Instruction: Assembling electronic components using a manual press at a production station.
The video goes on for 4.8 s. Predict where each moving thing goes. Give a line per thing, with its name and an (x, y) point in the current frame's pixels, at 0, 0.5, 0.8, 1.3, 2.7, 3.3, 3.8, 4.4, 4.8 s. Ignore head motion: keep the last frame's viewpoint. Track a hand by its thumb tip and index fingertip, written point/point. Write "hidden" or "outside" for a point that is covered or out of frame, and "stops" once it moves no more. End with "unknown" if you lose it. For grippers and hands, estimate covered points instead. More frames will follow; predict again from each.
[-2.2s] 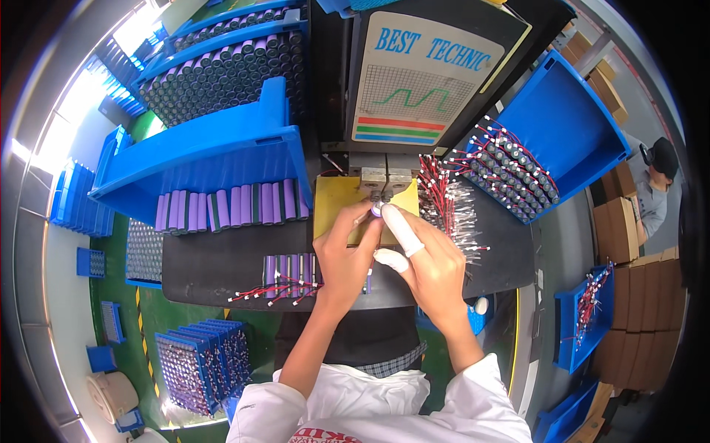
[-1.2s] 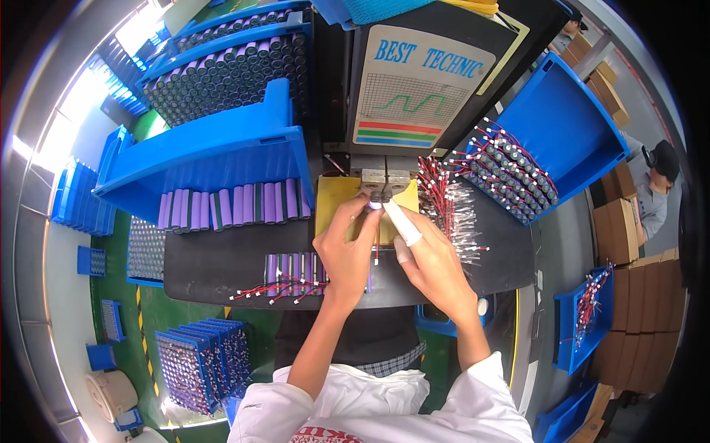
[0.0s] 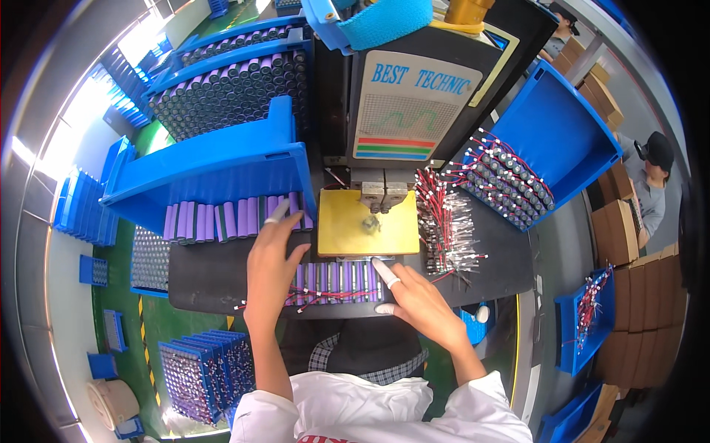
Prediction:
purple battery cell with wire lead: (377, 280) (366, 281) (352, 281) (343, 285) hidden hidden hidden hidden hidden
purple battery cell: (306, 210) (302, 212) (288, 224) (341, 230) (376, 215) stops
red and black wire lead with tab: hidden hidden hidden (430, 280) (394, 212) stops
left hand: (298, 241)/(291, 214) (303, 233)/(301, 213) (277, 232)/(269, 216) (347, 235)/(343, 218) (377, 225)/(367, 205) stops
right hand: (386, 308)/(379, 263) (371, 306)/(364, 260) (360, 304)/(349, 260) (430, 277)/(433, 266) (406, 223)/(404, 210) (397, 224)/(397, 212) (397, 223)/(399, 214) (397, 222)/(399, 213) (403, 223)/(411, 216)

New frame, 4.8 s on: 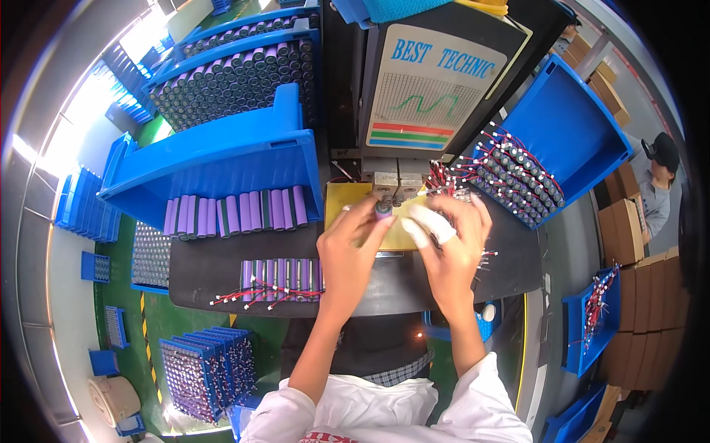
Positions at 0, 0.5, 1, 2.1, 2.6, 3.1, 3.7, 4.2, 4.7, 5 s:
purple battery cell: (384, 210) (396, 262) (398, 273) (386, 209) (382, 209) (386, 209) (381, 207) (368, 284) stops
red and black wire lead with tab: (404, 208) (371, 262) (365, 292) hidden hidden hidden hidden (344, 301) (337, 295) (337, 295)
red and black wire lead with tab: hidden hidden hidden hidden hidden hidden hidden hidden (452, 251) (467, 247)
left hand: (388, 221)/(375, 201) (406, 277)/(396, 274) (390, 269)/(391, 240) (387, 219)/(376, 205) (383, 214)/(374, 196) (386, 213)/(374, 204) (381, 215)/(370, 196) (322, 243)/(318, 228) (301, 231)/(305, 212) (288, 216)/(278, 203)
right hand: (414, 219)/(422, 212) (399, 241)/(394, 230) (393, 256)/(395, 233) (398, 242)/(398, 210) (411, 242)/(397, 207) (416, 242)/(402, 206) (399, 249)/(396, 208) (372, 308)/(366, 260) (455, 259)/(457, 245) (467, 258)/(465, 245)

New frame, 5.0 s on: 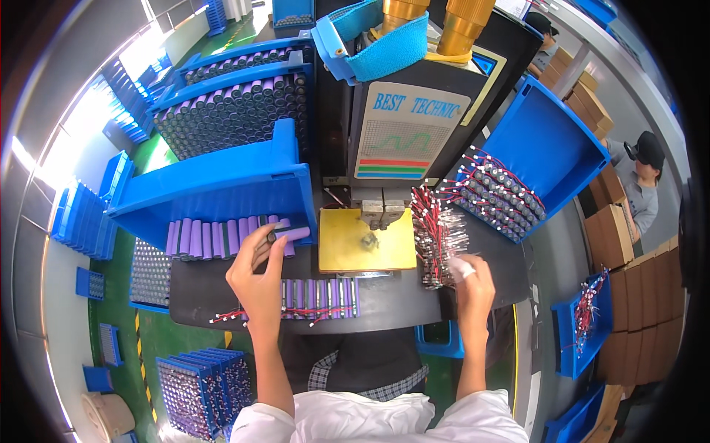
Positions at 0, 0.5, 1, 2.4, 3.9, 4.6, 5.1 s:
purple battery cell: (291, 234) (362, 237) (375, 234) (371, 234) (368, 236) (382, 276) (386, 277)
red and black wire lead with tab: (453, 264) (471, 237) (393, 232) (385, 232) (389, 232) (359, 277) (348, 284)
left hand: (282, 240)/(273, 227) (365, 244)/(357, 229) (376, 245)/(364, 232) (369, 242)/(358, 230) (371, 247)/(357, 232) (376, 270)/(362, 262) (385, 269)/(385, 243)
right hand: (453, 274)/(450, 262) (481, 239)/(481, 230) (399, 243)/(397, 228) (396, 245)/(389, 228) (402, 250)/(404, 237) (387, 257)/(383, 247) (390, 257)/(389, 238)

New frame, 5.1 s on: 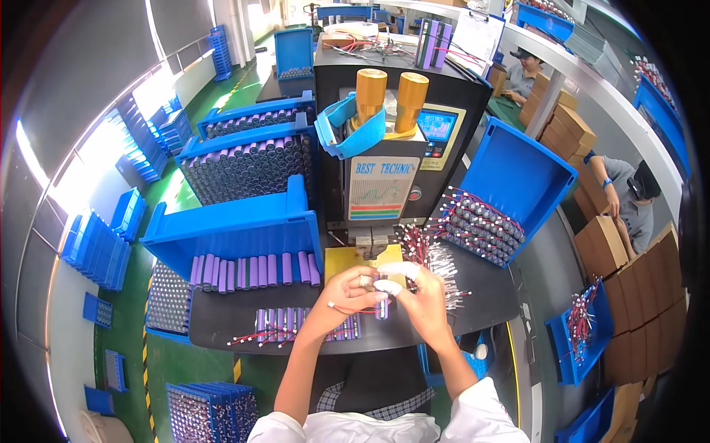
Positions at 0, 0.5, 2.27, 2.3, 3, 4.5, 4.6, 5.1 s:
purple battery cell: (383, 301) (370, 266) (364, 318) stops
purple battery cell: (314, 268) (314, 268) (307, 267) (307, 267) (360, 269) (368, 268) (367, 268) (380, 312)
red and black wire lead with tab: (352, 310) (368, 310) (340, 336) (340, 336) hidden hidden hidden hidden
red and black wire lead with tab: hidden hidden (419, 286) (419, 286) (433, 268) (382, 263) (380, 264) (372, 281)
left hand: (382, 295)/(382, 274) (374, 276)/(369, 266) (313, 282)/(306, 262) (313, 281)/(306, 263) (358, 277)/(352, 263) (371, 273)/(361, 264) (369, 273)/(360, 265) (389, 309)/(380, 301)
right hand: (385, 283)/(384, 268) (377, 295)/(381, 269) (413, 299)/(417, 290) (415, 298)/(419, 287) (437, 280)/(434, 265) (392, 274)/(388, 261) (392, 275)/(387, 262) (396, 277)/(399, 274)

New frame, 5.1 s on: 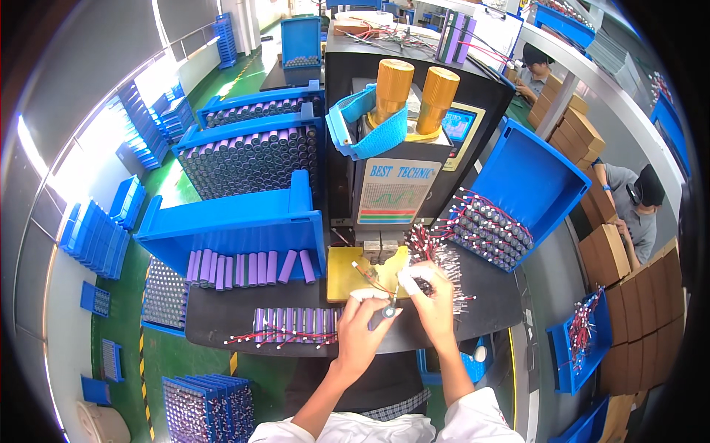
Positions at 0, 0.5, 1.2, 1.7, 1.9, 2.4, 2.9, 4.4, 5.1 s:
purple battery cell: (383, 316) (385, 308) (374, 269) (371, 268) (373, 268) (381, 331) (377, 323) stops
purple battery cell: (306, 266) (306, 266) (306, 266) (306, 266) (306, 266) (306, 266) (304, 263) (375, 269) (374, 267)
red and black wire lead with tab: (375, 284) (357, 320) (370, 312) (371, 309) (371, 309) (361, 351) (355, 339) hidden hidden
red and black wire lead with tab: hidden hidden hidden hidden hidden hidden (425, 298) (433, 279) (443, 290)
left hand: (392, 313)/(383, 304) (369, 293)/(359, 276) (375, 277)/(370, 270) (372, 273)/(365, 264) (375, 272)/(366, 264) (362, 335)/(363, 310) (306, 281)/(305, 270) (377, 277)/(367, 266) (376, 277)/(367, 265)
right hand: (400, 280)/(403, 277) (390, 294)/(386, 285) (382, 298)/(384, 271) (381, 294)/(383, 267) (389, 296)/(387, 268) (390, 351)/(380, 313) (418, 303)/(425, 293) (439, 293)/(438, 280) (446, 299)/(449, 289)

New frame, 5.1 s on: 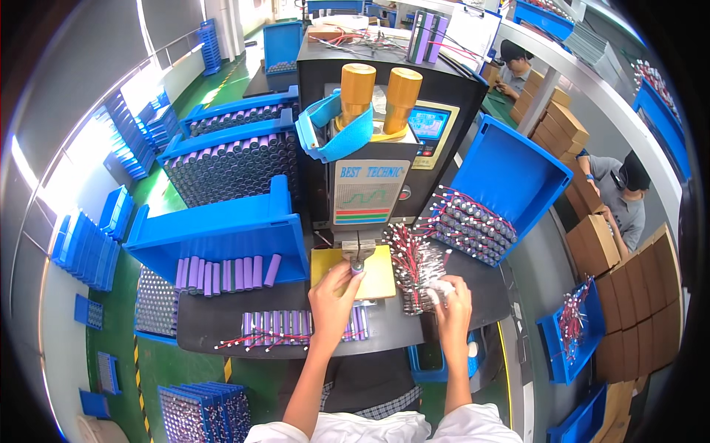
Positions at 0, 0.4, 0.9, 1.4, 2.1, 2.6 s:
purple battery cell: (357, 267) (356, 269) (358, 269) (355, 268) (355, 269) (374, 304)
red and black wire lead with tab: (428, 287) (386, 269) (372, 265) (369, 265) (374, 265) (351, 298)
left hand: (360, 277)/(351, 266) (359, 277)/(351, 268) (358, 277)/(350, 266) (355, 275)/(345, 267) (356, 274)/(347, 262) (374, 315)/(372, 310)
right hand: (431, 296)/(434, 286) (393, 277)/(391, 266) (380, 274)/(375, 264) (380, 277)/(374, 263) (382, 279)/(383, 267) (376, 292)/(372, 285)

